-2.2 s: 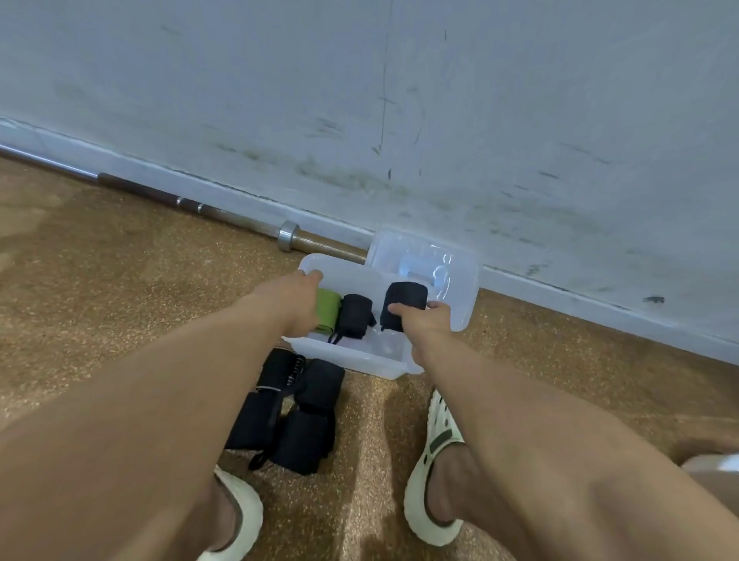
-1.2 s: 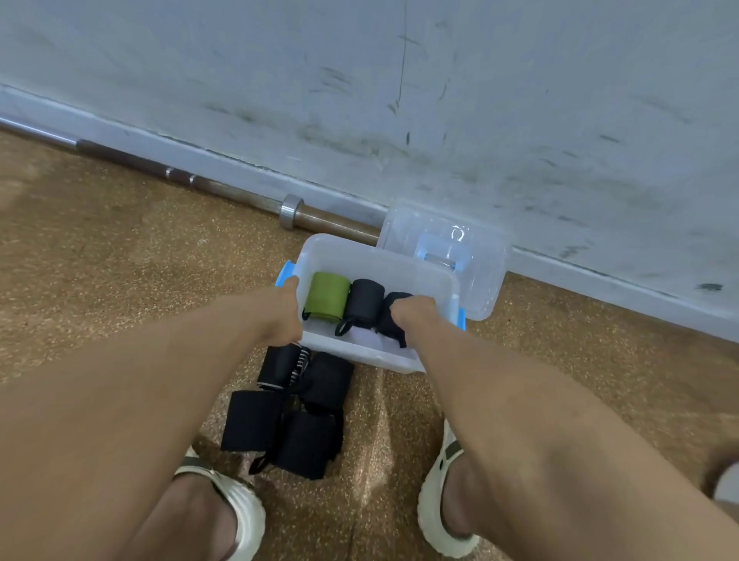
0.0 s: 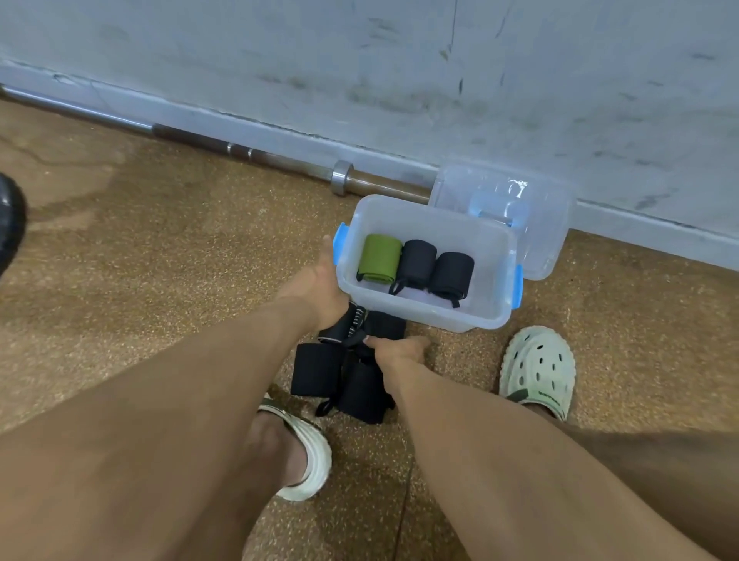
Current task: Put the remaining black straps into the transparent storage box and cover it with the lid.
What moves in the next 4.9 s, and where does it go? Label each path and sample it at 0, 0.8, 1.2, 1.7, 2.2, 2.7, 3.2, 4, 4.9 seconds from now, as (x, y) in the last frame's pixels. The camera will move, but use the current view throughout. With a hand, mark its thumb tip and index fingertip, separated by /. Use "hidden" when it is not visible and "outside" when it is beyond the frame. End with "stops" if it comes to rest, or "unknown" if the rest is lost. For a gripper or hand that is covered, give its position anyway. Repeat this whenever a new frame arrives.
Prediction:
rolled black strap: (385, 329) (409, 272) (384, 276) (370, 283) (379, 284) stops
rolled black strap: (364, 392) (364, 392) (364, 392) (364, 392) (364, 392) (364, 395) (365, 396) (340, 336) (415, 284)
left hand: (337, 293)/(323, 232) (343, 295)/(334, 228) (338, 286)/(316, 227) (337, 287)/(325, 232) (319, 304)/(328, 234) (328, 331)/(317, 288) (336, 353)/(325, 362) (330, 378)/(333, 321) (345, 318)/(335, 267)
right hand: (365, 339)/(407, 343) (401, 300)/(435, 283) (394, 295)/(406, 266) (395, 293)/(392, 280) (361, 320)/(373, 332) (361, 375)/(405, 371) (361, 383)/(396, 375) (336, 351)/(357, 294) (418, 307)/(417, 260)

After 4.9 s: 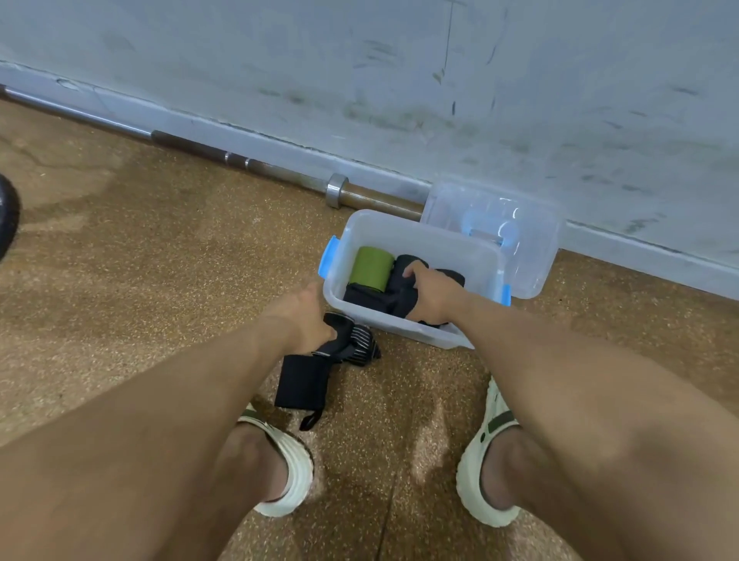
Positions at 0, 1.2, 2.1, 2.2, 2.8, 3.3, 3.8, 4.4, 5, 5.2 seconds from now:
rolled black strap: (403, 300) (415, 312) stops
rolled black strap: (303, 382) (303, 382) (293, 387) (308, 359) (405, 268) (391, 265) stops
rolled black strap with white stripes: (349, 340) (349, 340) (349, 340) (349, 340) (349, 340) (349, 340) (349, 340) (327, 329) (427, 242) (452, 281)
left hand: (330, 332)/(323, 280) (274, 355)/(270, 297) (271, 318)/(259, 275) (276, 287)/(263, 258) (329, 326)/(324, 286) (325, 328)/(318, 269) (298, 329)/(286, 277) (281, 324)/(262, 277) (314, 297)/(293, 249) (333, 307)/(314, 264)
right hand: (405, 322)/(406, 276) (322, 353)/(331, 349) (292, 403)/(324, 377) (311, 379)/(338, 354) (396, 270)/(416, 274) (399, 259)/(422, 265) (338, 332)/(352, 336) (311, 342)/(350, 334) (425, 271)/(446, 226) (465, 299)/(476, 253)

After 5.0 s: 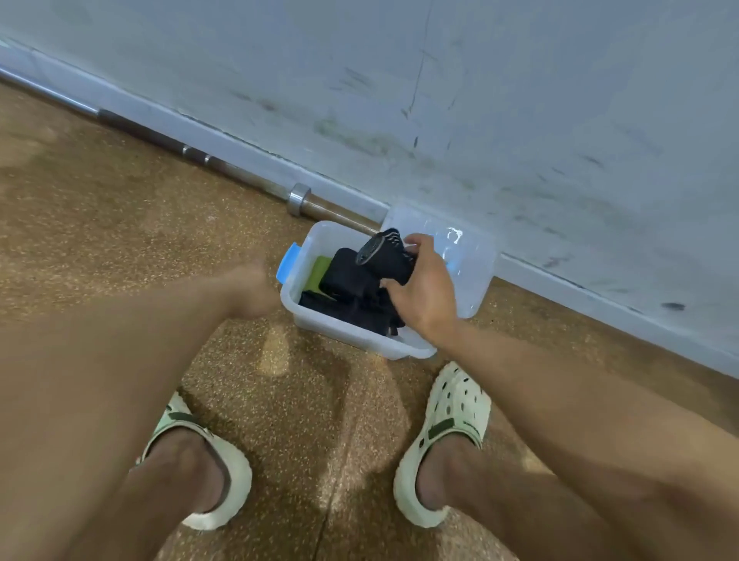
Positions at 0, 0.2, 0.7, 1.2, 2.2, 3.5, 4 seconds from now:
rolled black strap with white stripes: (387, 257) (405, 295) (388, 293) (395, 294) (395, 294) hidden hidden
transparent lid with blue handle: (445, 254) (445, 254) (445, 254) (441, 250) (436, 229) (378, 296) (377, 292)
left hand: (273, 300)/(254, 250) (291, 311)/(274, 267) (291, 310)/(281, 263) (345, 296)/(348, 255) (327, 287)/(306, 274) (303, 278)/(312, 236) (305, 269)/(299, 226)
right hand: (382, 283)/(405, 244) (415, 313)/(427, 271) (389, 293)/(418, 289) (460, 272)/(466, 276) (497, 244)/(501, 257) (452, 292)/(460, 275) (447, 285)/(458, 275)

